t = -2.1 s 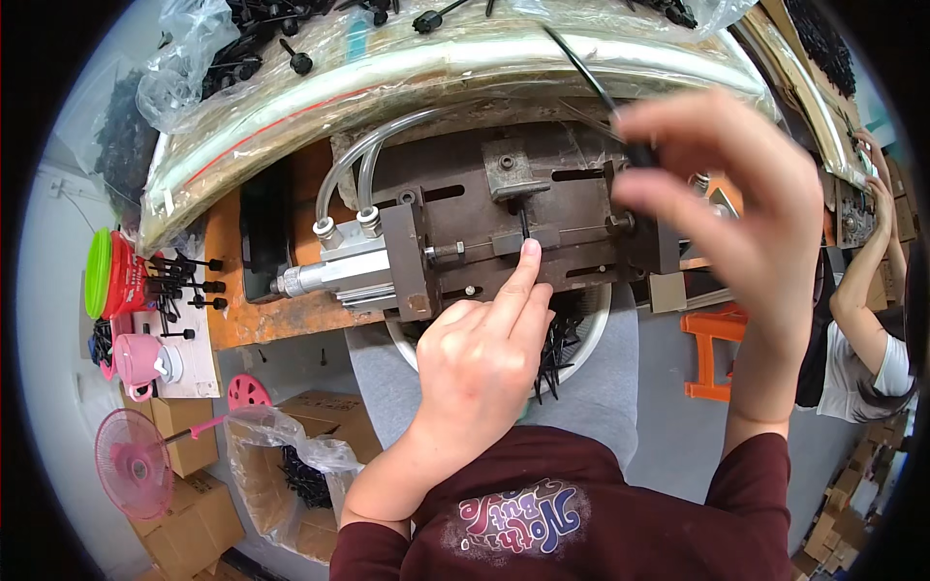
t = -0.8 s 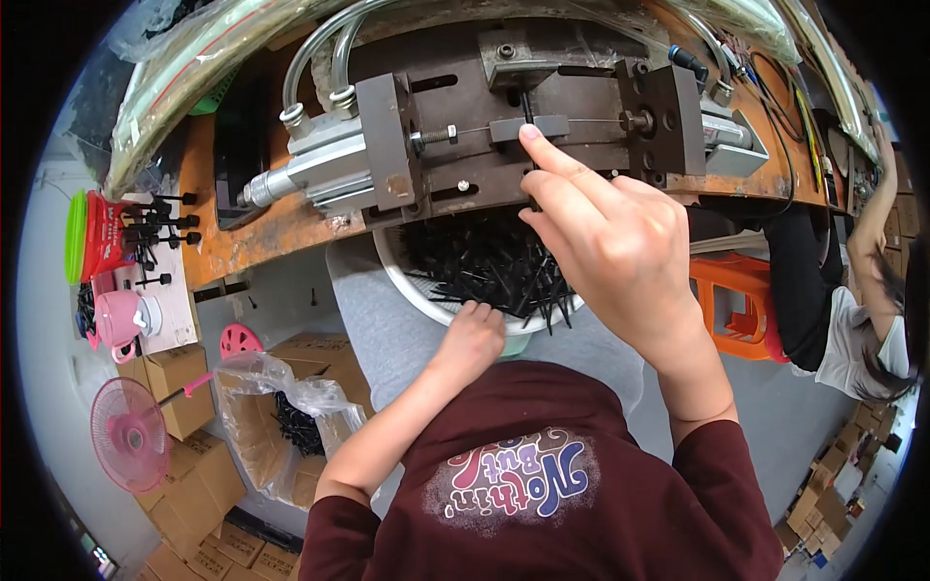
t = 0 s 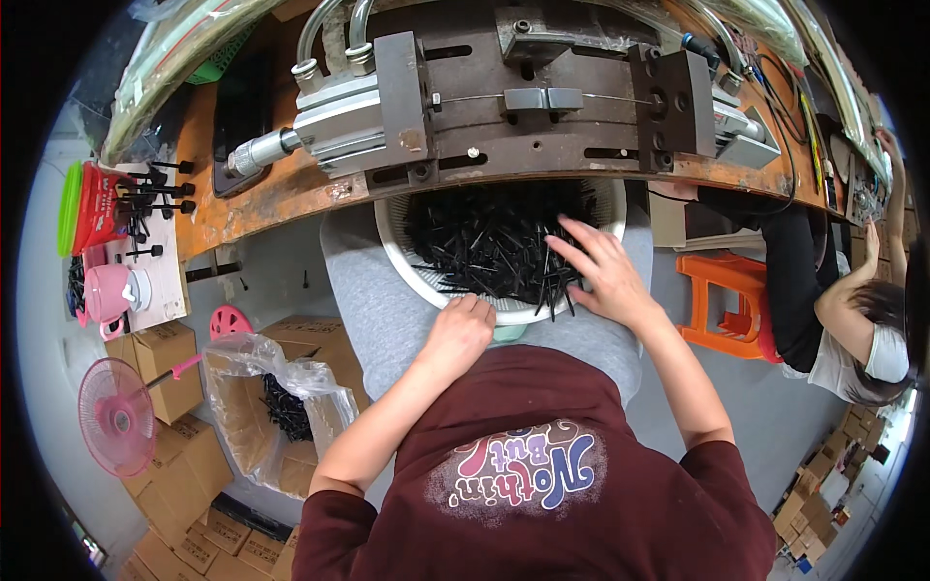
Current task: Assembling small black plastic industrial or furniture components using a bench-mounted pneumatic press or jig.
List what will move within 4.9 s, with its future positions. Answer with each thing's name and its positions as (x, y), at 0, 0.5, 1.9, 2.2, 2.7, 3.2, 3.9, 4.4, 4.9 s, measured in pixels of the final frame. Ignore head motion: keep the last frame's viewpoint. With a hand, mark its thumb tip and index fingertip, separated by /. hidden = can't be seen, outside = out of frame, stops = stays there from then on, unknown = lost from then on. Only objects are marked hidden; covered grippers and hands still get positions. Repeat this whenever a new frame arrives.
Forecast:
black plastic wand with cap: hidden hidden outside outside outside (544, 104) (554, 88) hidden hidden
black plastic wand with cap: hidden hidden hidden hidden outside outside outside (566, 87) (544, 97)
right hand: (579, 288)/(553, 238) (510, 241)/(509, 178) outside outside (663, 45)/outside (561, 203)/(562, 177) (583, 167)/(596, 116) unknown

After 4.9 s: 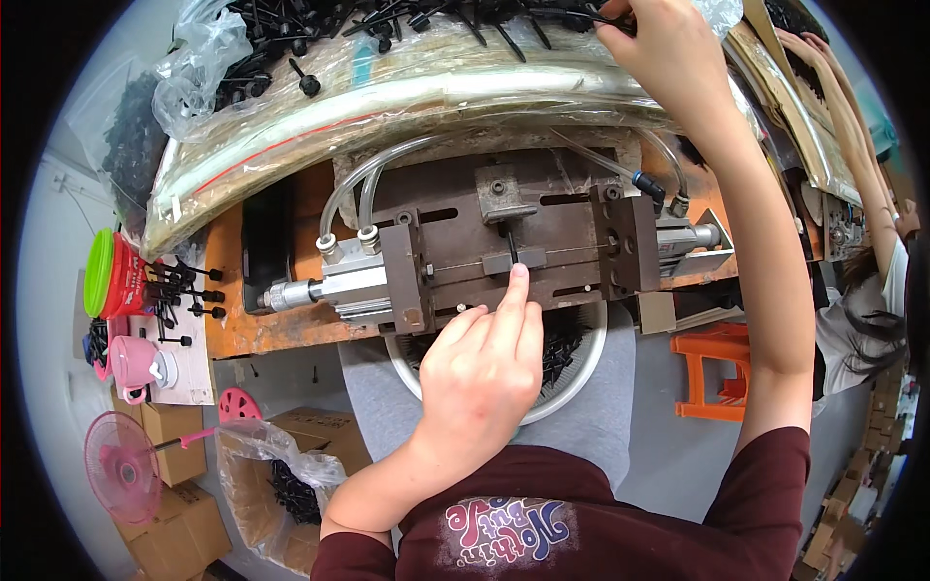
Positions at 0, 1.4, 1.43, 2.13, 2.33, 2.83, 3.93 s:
black plastic wand with cap: (599, 19) (680, 191) (676, 194) (621, 236) (565, 242) (515, 253) hidden
black plastic wand with cap: hidden hidden hidden hidden hidden (600, 38) (513, 257)
left hand: (529, 336)/(526, 309) (517, 347)/(523, 322) (518, 346)/(523, 320) (566, 351)/(579, 308) (556, 349)/(571, 307) (523, 336)/(522, 309) (406, 45)/(382, 17)
right hand: (612, 23)/(615, 6) (679, 119)/(598, 142) (678, 120)/(597, 150) (577, 228)/(595, 272) (589, 149)/(585, 178) (612, 49)/(617, 40) (536, 343)/(536, 322)

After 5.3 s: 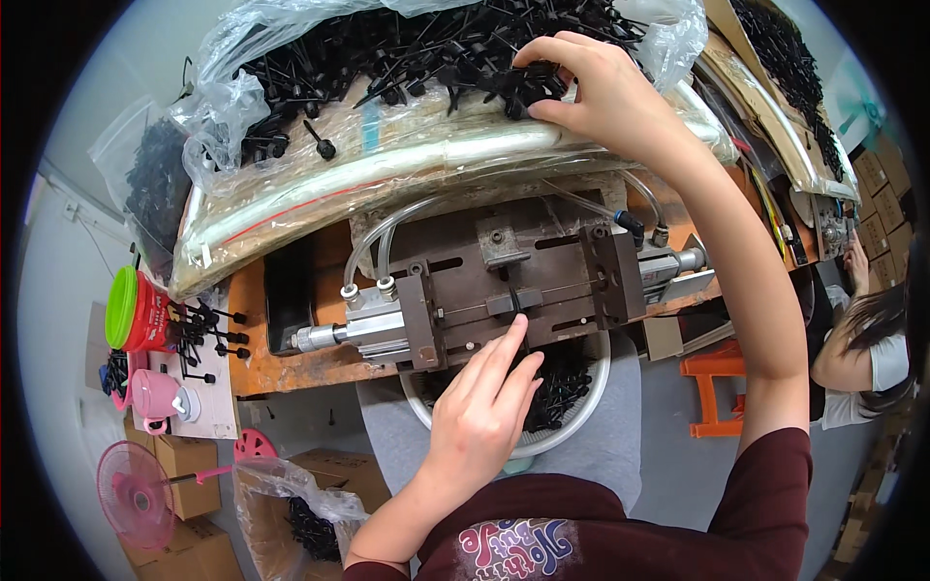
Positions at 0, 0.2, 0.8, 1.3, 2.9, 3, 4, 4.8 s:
black plastic wand with cap: (516, 302) (515, 297) (513, 287) (534, 295) hidden hidden hidden hidden
black plastic wand with cap: (541, 87) (545, 85) (674, 125) (527, 311) (517, 306) (516, 306) hidden hidden
left hand: (532, 385)/(533, 358) (531, 377)/(531, 352) (529, 370)/(527, 344) (543, 365)/(537, 345) (513, 447)/(504, 424) (514, 449)/(504, 427) (531, 458)/(524, 448) (529, 461)/(522, 449)
right hand: (537, 103)/(522, 61) (541, 105)/(529, 65) (672, 106)/(655, 92) (551, 339)/(555, 304) (544, 377)/(543, 357) (540, 375)/(540, 357) (522, 93)/(501, 33) (576, 8)/outside

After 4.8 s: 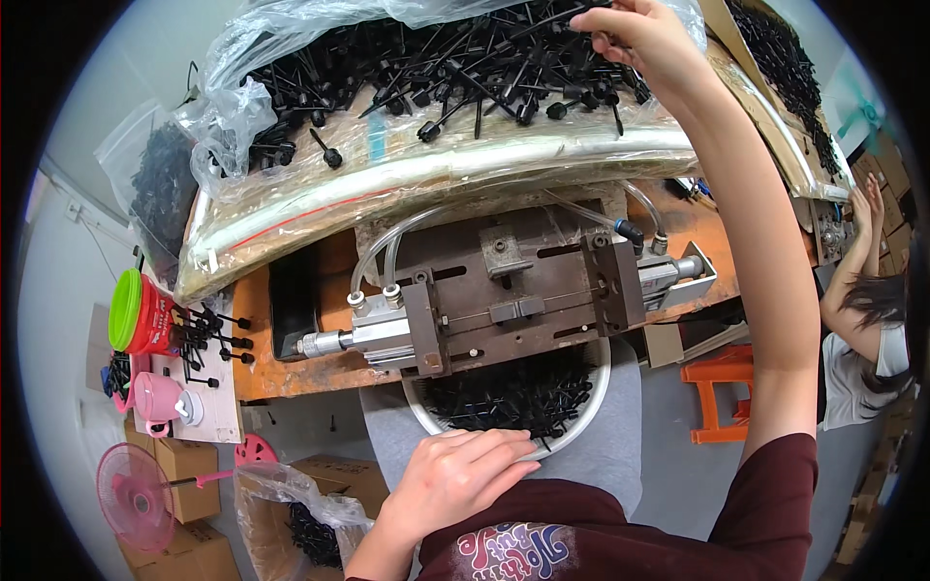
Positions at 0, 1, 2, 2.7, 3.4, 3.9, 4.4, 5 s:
black plastic wand with cap: (559, 19) (575, 338) (516, 304) (523, 356) hidden hidden hidden hidden
bunch of black plastic wands: (610, 41) (542, 336) (634, 349) (602, 415) (659, 333) (635, 349) hidden hidden
black plastic wand with cap: hidden hidden hidden (537, 449) (517, 313) (517, 312) hidden hidden
black plastic wand with cap: hidden hidden hidden hidden hidden hidden (520, 326) (517, 305)
black plastic wand with cap: hidden hidden hidden hidden hidden hidden (619, 332) (610, 351)
left hand: (531, 466)/(523, 454) (555, 427)/(568, 396) (527, 377)/(525, 355) (572, 467)/(578, 428) (525, 379)/(525, 356) (545, 388)/(539, 357) (528, 401)/(531, 372) (525, 378)/(523, 353)
right hand: (574, 20)/outside (576, 338)/(564, 317) (644, 351)/(652, 333) (618, 385)/(615, 372) (664, 355)/(683, 336) (617, 372)/(631, 357) (587, 378)/(601, 344) (584, 396)/(594, 370)

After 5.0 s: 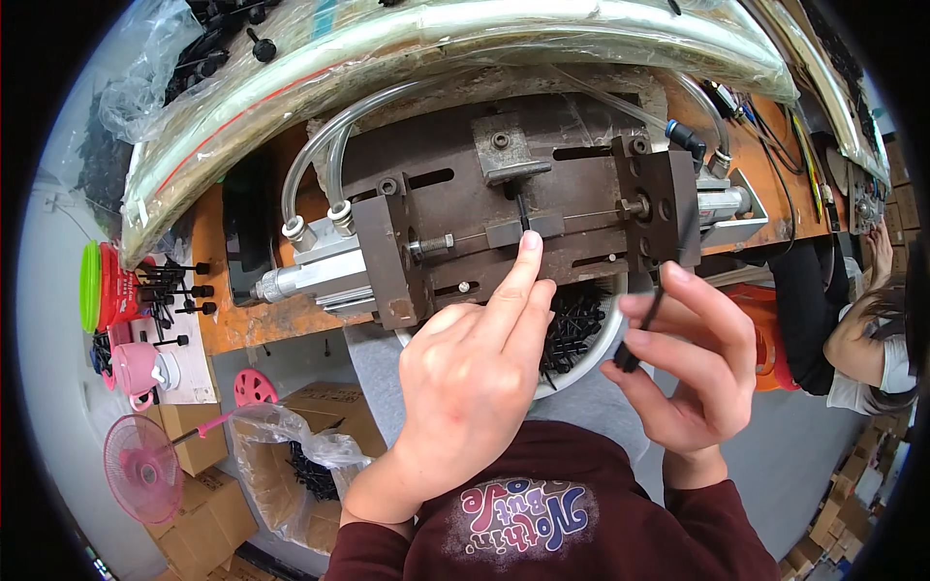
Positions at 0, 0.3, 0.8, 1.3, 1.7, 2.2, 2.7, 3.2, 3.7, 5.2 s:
black plastic wand with cap: (525, 224) (528, 240) (534, 278) hidden hidden hidden hidden hidden hidden hidden
black plastic wand with cap: (654, 302) (586, 261) (560, 273) (517, 227) (510, 228) hidden hidden hidden hidden hidden
left hand: (533, 322)/(532, 290) (518, 335)/(531, 299) (530, 374)/(534, 340) outside/(559, 548) outside outside outside/(514, 572) (543, 510)/(554, 479) (553, 493)/(568, 473) (476, 365)/(415, 253)
right hand: (612, 357)/(633, 330) (591, 343)/(594, 316) (584, 348)/(580, 317) (553, 324)/(549, 309) (543, 330)/(540, 310) (593, 39)/(605, 19) outside outside outside unknown

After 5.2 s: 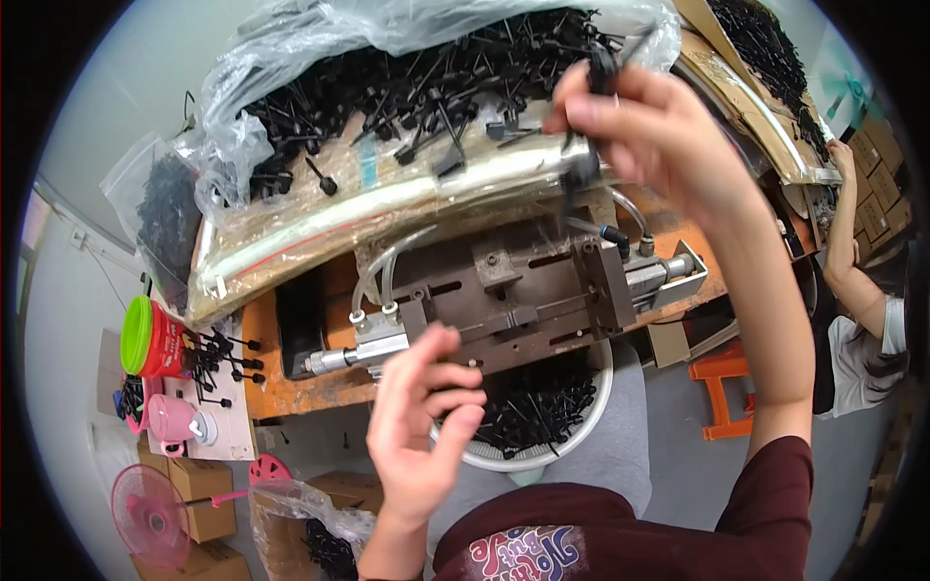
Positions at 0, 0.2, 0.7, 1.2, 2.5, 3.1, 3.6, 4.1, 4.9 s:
bunch of black plastic wands: (593, 123) (588, 328) (635, 352) (633, 355) (638, 346) (616, 364) (592, 415) (609, 373) (619, 377)
black plastic wand with cap: hidden (506, 379) (508, 321) (507, 315) hidden hidden hidden hidden hidden
black plastic wand with cap: hidden hidden hidden hidden (509, 317) (534, 349) (511, 475) (536, 436) hidden
black plastic wand with cap: hidden hidden hidden hidden hidden hidden (566, 384) (507, 329) (514, 323)
left hand: (477, 402)/(437, 334) (498, 428)/(486, 367) (531, 389)/(524, 366) (528, 379)/(521, 360) (529, 383)/(521, 361) (529, 405)/(526, 386) (568, 446)/(549, 409) (512, 397)/(515, 372) (539, 402)/(535, 375)
right hand: (577, 104)/(560, 100) (563, 338)/(556, 324) (629, 328)/(626, 313) (629, 333)/(627, 319) (633, 342)/(625, 328) (621, 355)/(610, 350) (578, 412)/(558, 391) (596, 375)/(597, 355) (619, 361)/(612, 349)

